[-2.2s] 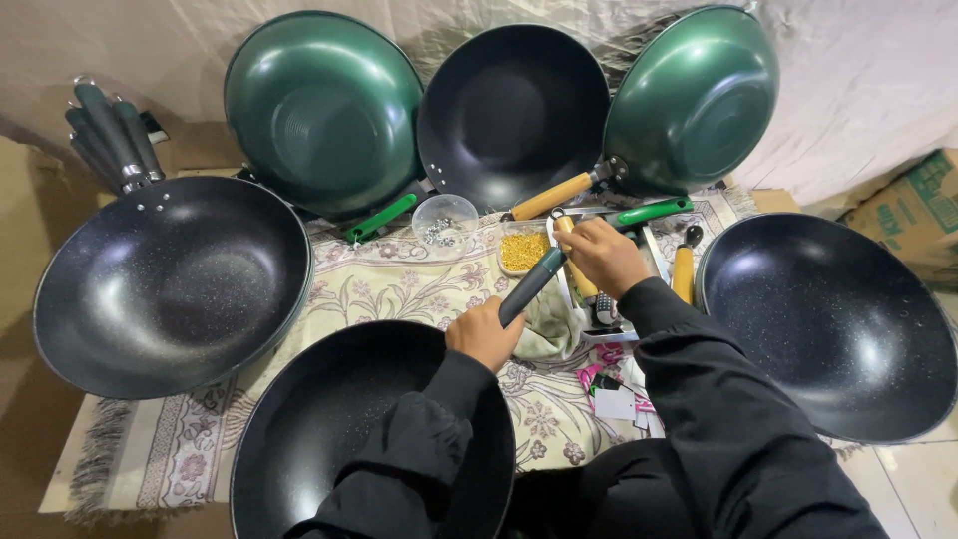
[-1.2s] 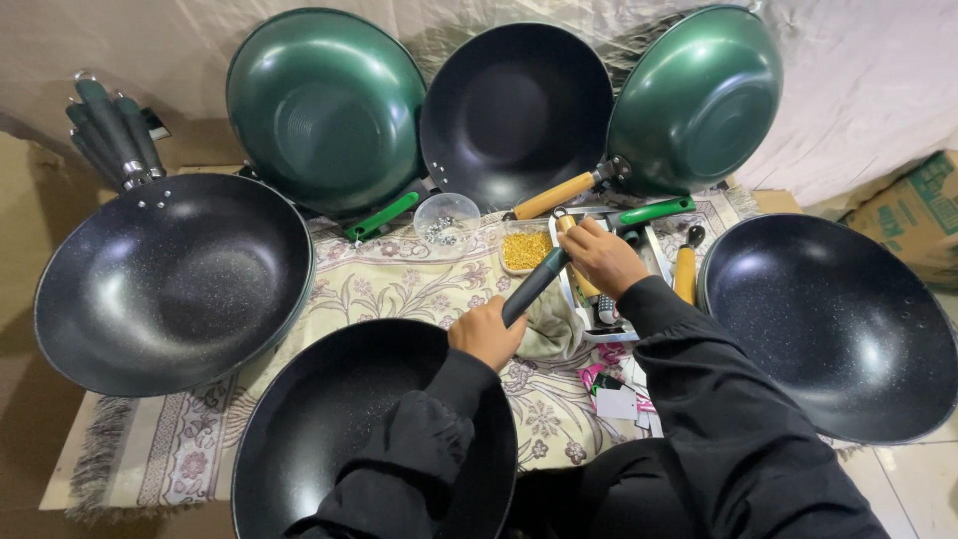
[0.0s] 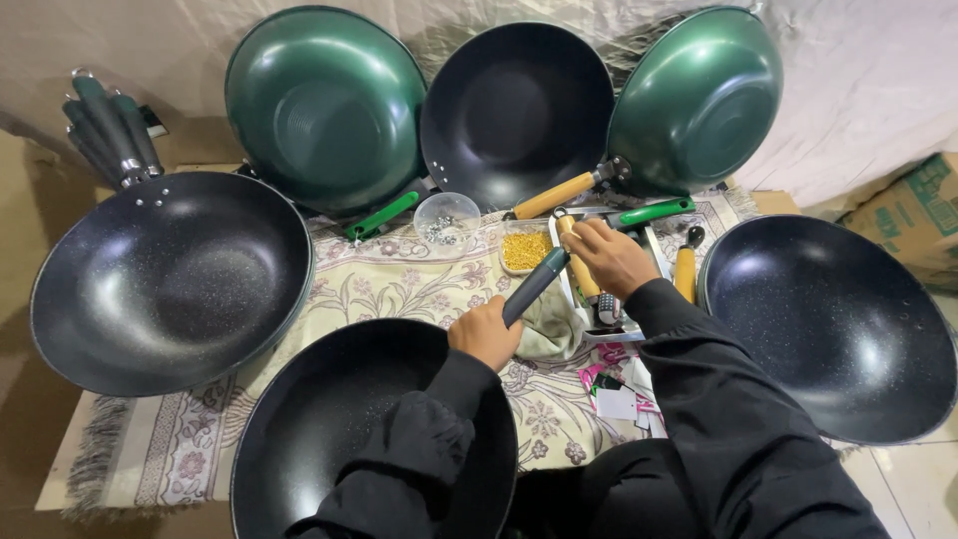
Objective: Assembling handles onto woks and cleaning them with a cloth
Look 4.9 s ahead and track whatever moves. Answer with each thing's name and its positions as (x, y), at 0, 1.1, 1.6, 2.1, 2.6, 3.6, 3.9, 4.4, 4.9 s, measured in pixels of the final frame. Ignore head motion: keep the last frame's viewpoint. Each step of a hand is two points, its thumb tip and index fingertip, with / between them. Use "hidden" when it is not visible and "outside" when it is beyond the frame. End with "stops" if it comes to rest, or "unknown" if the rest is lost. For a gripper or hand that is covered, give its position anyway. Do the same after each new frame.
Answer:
black wok with dark green-grey handle: (376, 440) (377, 441) (378, 439) (401, 411) (412, 391) stops
left hand: (526, 320)/(501, 320) (528, 321)/(502, 321) (529, 322)/(506, 322) (555, 322)/(537, 313) (545, 295)/(536, 286) (516, 257)/(516, 250) (535, 248)/(530, 238) (536, 233)/(532, 232) (530, 227)/(533, 227)
right hand: (574, 247)/(565, 238) (582, 248)/(569, 242) (589, 241)/(575, 242) (587, 223)/(580, 227) (527, 237)/(529, 241) (526, 246)/(531, 243) (539, 232)/(541, 228) (544, 223)/(545, 220) (547, 218)/(545, 215)

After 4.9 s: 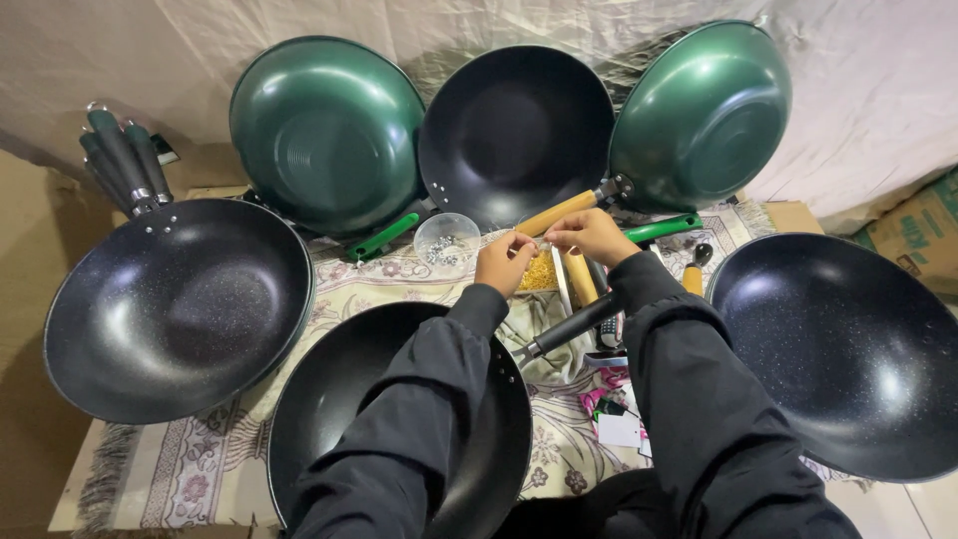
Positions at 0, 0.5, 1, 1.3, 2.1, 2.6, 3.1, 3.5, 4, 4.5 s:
small gold safety pin: (539, 240) (537, 245) (575, 258) (599, 265) (601, 272) (619, 256) (621, 254) (621, 253) (621, 254) (629, 250)
left hand: (531, 247)/(534, 247) (534, 244)/(537, 243) (571, 268)/(572, 259) (574, 276)/(577, 269) (598, 279)/(596, 262) (618, 293)/(616, 280) (634, 385)/(637, 372) (635, 391)/(634, 379) (638, 379)/(635, 384) (632, 363)/(631, 362)
right hand: (548, 238)/(547, 235) (536, 258)/(534, 237) (580, 262)/(581, 252) (602, 265)/(603, 258) (596, 291)/(594, 280) (622, 255)/(625, 248) (622, 257)/(623, 250) (622, 258)/(624, 251) (621, 259)/(622, 253) (632, 252)/(633, 244)

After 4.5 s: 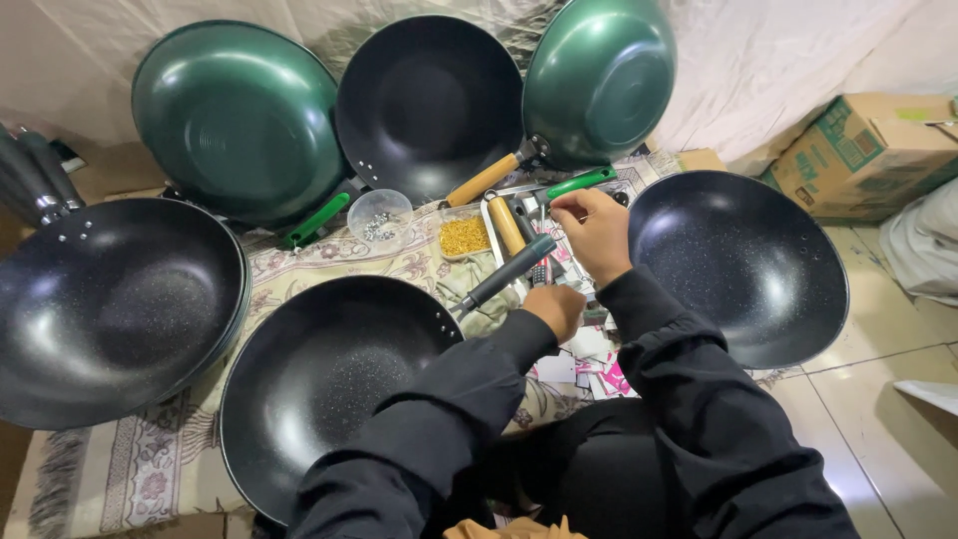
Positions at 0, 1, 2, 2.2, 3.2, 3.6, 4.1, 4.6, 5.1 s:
small green and black paper tag: hidden (499, 241) (493, 242) (494, 243) (501, 249) (502, 255) stops
small gold safety pin: (549, 208) (513, 225) (501, 231) stops
left hand: (572, 317)/(571, 316) (508, 255)/(502, 232) (498, 247)/(488, 235) (496, 247)/(488, 235) (501, 252)/(496, 235) (494, 239)/(496, 231) (506, 238)/(497, 234) (507, 240)/(496, 241) (501, 238)/(503, 245)
right hand: (552, 210)/(552, 202) (512, 227)/(515, 216) (506, 233)/(507, 225) (507, 233)/(508, 225) (508, 232)/(509, 236) stops

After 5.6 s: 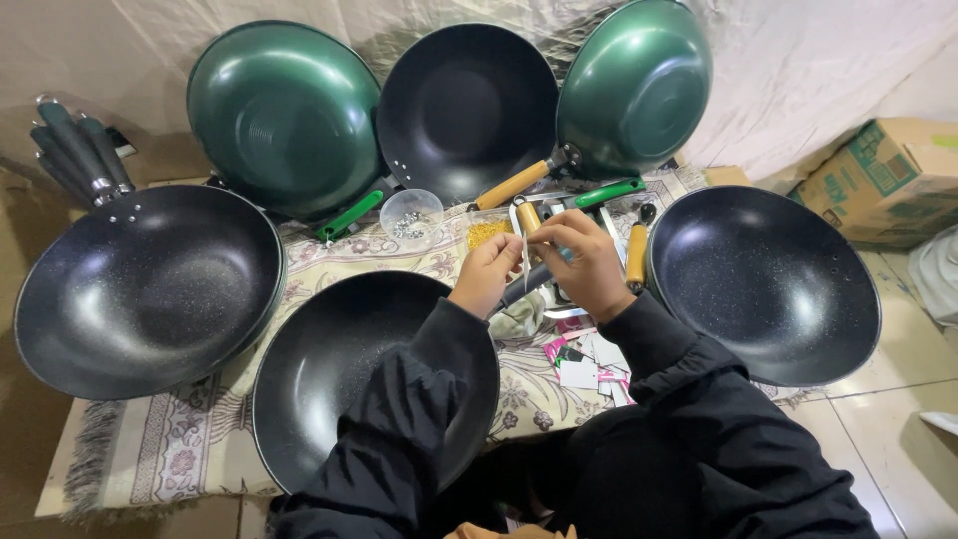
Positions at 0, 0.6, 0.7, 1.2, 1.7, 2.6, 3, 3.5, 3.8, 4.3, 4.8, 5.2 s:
left hand: (518, 239)/(526, 251) (502, 231)/(500, 245) (501, 232)/(499, 245) (519, 243)/(517, 256) (512, 239)/(512, 249) (510, 242)/(510, 255) (512, 241)/(507, 251) (514, 244)/(510, 253) (513, 244)/(510, 255) (514, 246)/(512, 257) (515, 244)/(513, 251) (520, 248)/(527, 231)
right hand: (531, 241)/(528, 239) (528, 248)/(528, 239) (529, 245)/(529, 236) (516, 255)/(511, 231) (519, 257)/(519, 244) (529, 244)/(526, 233) stops

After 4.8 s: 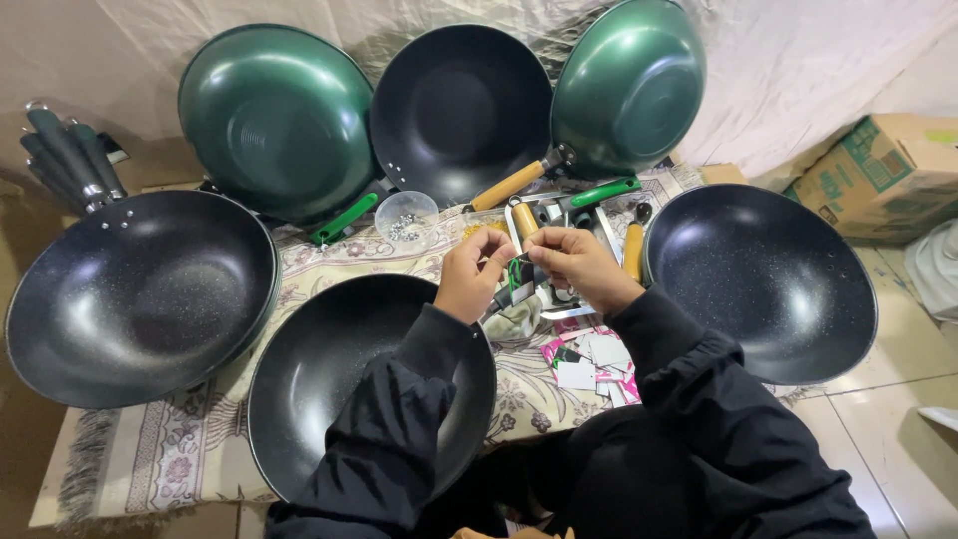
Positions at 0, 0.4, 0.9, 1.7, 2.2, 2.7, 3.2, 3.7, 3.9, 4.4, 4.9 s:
black wok with dark green-grey handle: (371, 394) (371, 394) (371, 394) (371, 394) (371, 394) (371, 394) (371, 394) (369, 393) (368, 397) (355, 420) (350, 422)
small green and black paper tag: (518, 275) (520, 270) (533, 263) (524, 268) (521, 271) (535, 269) (545, 266) (575, 255) (581, 264) (573, 277) (560, 280)
small gold safety pin: (522, 252) (526, 244) (531, 242) (518, 245) (517, 251) (525, 235) (538, 236) (573, 231) (577, 241) (567, 256) (552, 259)
left hand: (511, 245)/(508, 252) (515, 250)/(522, 233) (529, 254)/(528, 241) (501, 246)/(495, 247) (495, 243)/(491, 248) (513, 242)/(509, 237) (536, 233)/(538, 231) (527, 285)/(515, 270) (528, 293)/(511, 288) (508, 303)/(488, 301) (503, 308)/(486, 293)
right hand: (527, 249)/(523, 255) (530, 245)/(525, 251) (535, 235)/(530, 238) (523, 246)/(521, 244) (522, 256)/(519, 247) (529, 240)/(527, 228) (537, 241)/(537, 234) (574, 230)/(576, 225) (581, 241)/(583, 239) (567, 259)/(569, 260) (551, 260)/(548, 258)

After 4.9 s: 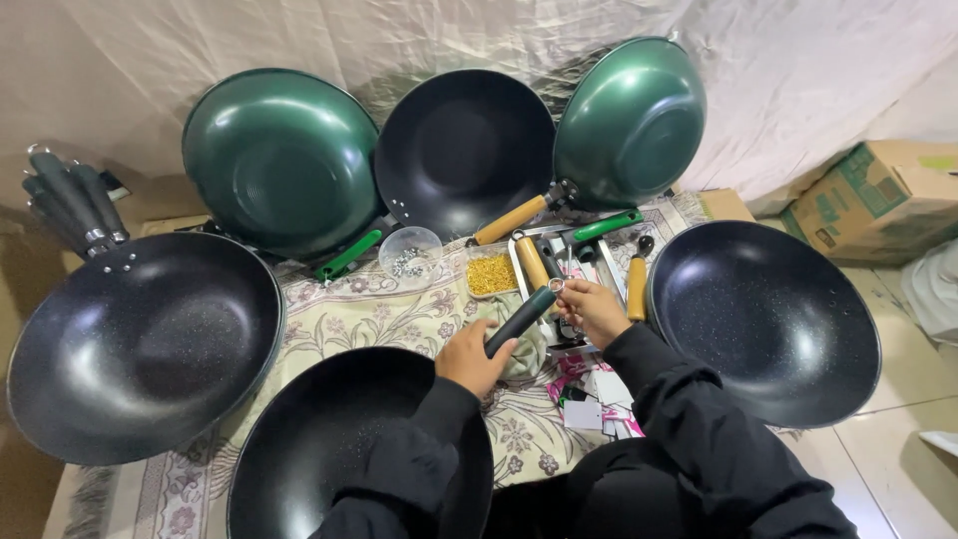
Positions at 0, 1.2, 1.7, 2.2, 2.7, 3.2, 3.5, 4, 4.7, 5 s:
left hand: (514, 345)/(495, 328) (560, 290)/(556, 285) (560, 285)/(555, 286) (560, 278)/(556, 276) (559, 285)/(556, 271) stops

